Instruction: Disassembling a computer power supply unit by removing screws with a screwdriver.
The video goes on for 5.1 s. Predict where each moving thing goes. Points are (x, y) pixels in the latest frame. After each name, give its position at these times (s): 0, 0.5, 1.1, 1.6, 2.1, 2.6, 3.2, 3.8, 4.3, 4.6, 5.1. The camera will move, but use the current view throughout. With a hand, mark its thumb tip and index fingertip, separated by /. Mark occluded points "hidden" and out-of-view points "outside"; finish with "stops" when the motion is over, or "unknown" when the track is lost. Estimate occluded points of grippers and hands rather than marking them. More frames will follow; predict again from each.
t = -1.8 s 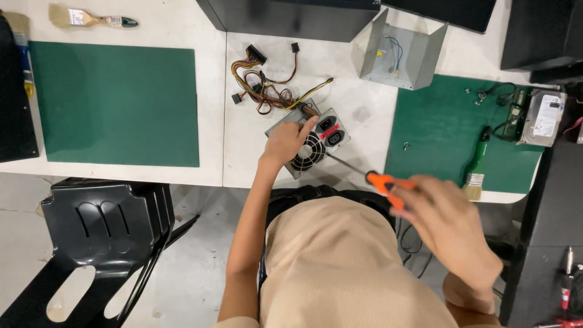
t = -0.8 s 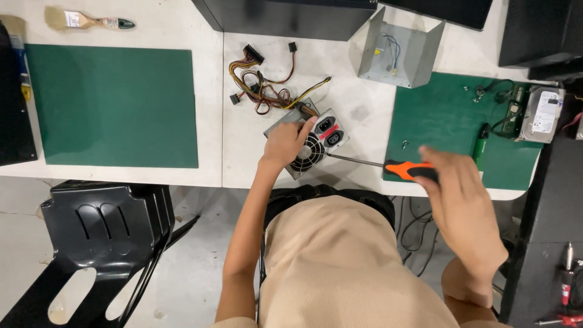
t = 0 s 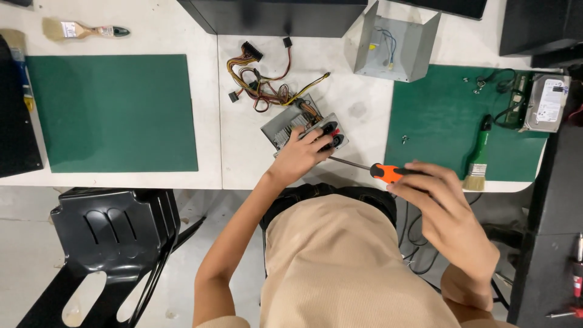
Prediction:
orange and black screwdriver: (376, 170) (378, 175) (409, 161) (373, 138) (366, 136) stops
left hand: (316, 149)/(331, 149) (325, 157)/(325, 155) (332, 140)/(326, 136) (331, 133)/(319, 134) (329, 135)/(320, 133) (331, 129)/(324, 108) (330, 126)/(322, 108) (330, 126)/(322, 109) (329, 126)/(321, 110) (328, 125)/(322, 111) (317, 132)/(309, 115)
right hand: (429, 194)/(393, 188) (413, 199)/(392, 192) (443, 176)/(450, 176) (378, 158)/(393, 153) (318, 140)/(326, 122) (407, 134)/(418, 125) (406, 148)/(417, 142) (406, 153)/(417, 148) (406, 152)/(408, 150) (404, 155)/(410, 152) (406, 155)/(416, 146)

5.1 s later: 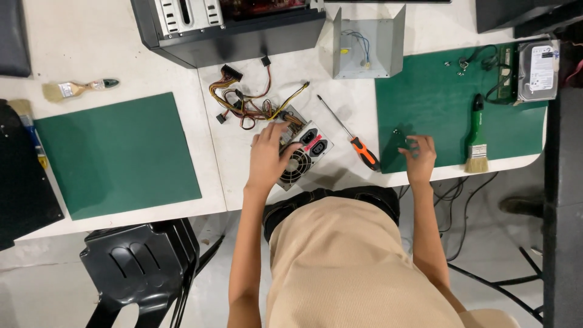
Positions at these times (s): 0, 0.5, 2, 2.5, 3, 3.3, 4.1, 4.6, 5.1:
orange and black screwdriver: (352, 138) (352, 138) (352, 138) (352, 138) (352, 138) (352, 138) (352, 137) (382, 149) (336, 206)
left hand: (300, 143)/(289, 128) (289, 144)/(274, 145) (289, 144)/(274, 146) (289, 144)/(274, 147) (288, 144)/(276, 150) (288, 144)/(274, 146) (288, 144)/(283, 150) (284, 141)/(276, 162) (287, 138)/(291, 139)
right hand: (400, 147)/(408, 137) (402, 151)/(404, 137) (400, 150)/(401, 147) (396, 144)/(402, 141) (410, 145)/(411, 140) (410, 145)/(410, 141) (361, 154)/(374, 141) (407, 149)/(421, 143) (374, 210)/(390, 200)

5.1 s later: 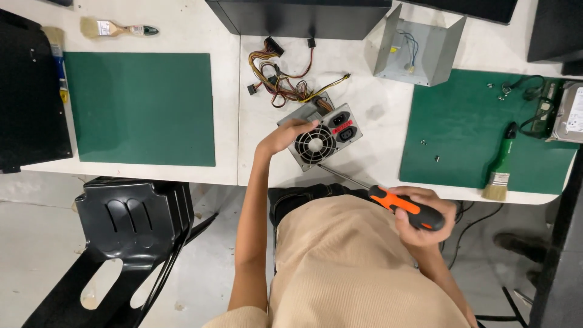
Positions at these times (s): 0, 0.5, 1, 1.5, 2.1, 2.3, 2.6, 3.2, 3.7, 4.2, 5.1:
orange and black screwdriver: (374, 191) (370, 193) (362, 199) (360, 200) (355, 190) (347, 191) (334, 201) (342, 198) (340, 178) (341, 174) (328, 190)
right hand: (398, 208)/(417, 202) (396, 214)/(413, 205) (380, 219)/(399, 212) (366, 214)/(402, 205) (369, 204)/(363, 208) (358, 221)/(369, 240) (348, 250)/(348, 226) (382, 229)/(349, 230) (353, 196)/(377, 180) (348, 205)/(360, 158) (335, 241)/(335, 203)

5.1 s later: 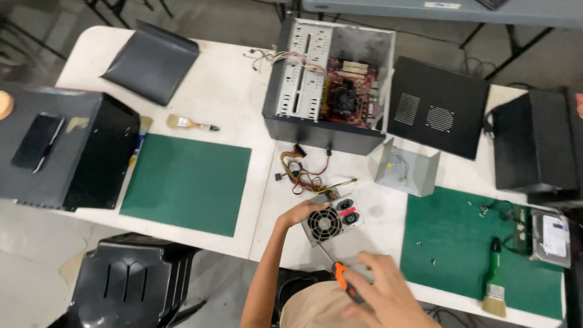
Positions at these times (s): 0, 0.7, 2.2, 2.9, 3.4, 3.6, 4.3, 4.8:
orange and black screwdriver: (336, 266) (342, 258) (338, 257) (323, 250) (321, 241) (321, 245) (335, 258) (340, 249)
left hand: (329, 204)/(328, 208) (325, 206)/(326, 204) (308, 213)/(302, 229) (305, 213)/(300, 230) (305, 212)/(298, 228) (305, 212)/(298, 228) (306, 211)/(298, 227) (304, 214)/(298, 218)
right hand: (341, 311)/(343, 273) (376, 280)/(346, 267) (371, 292)/(348, 278) (353, 268)/(358, 296) (322, 256)/(346, 247) (318, 267)/(337, 254) (341, 295)/(350, 261) (353, 282)/(343, 263)

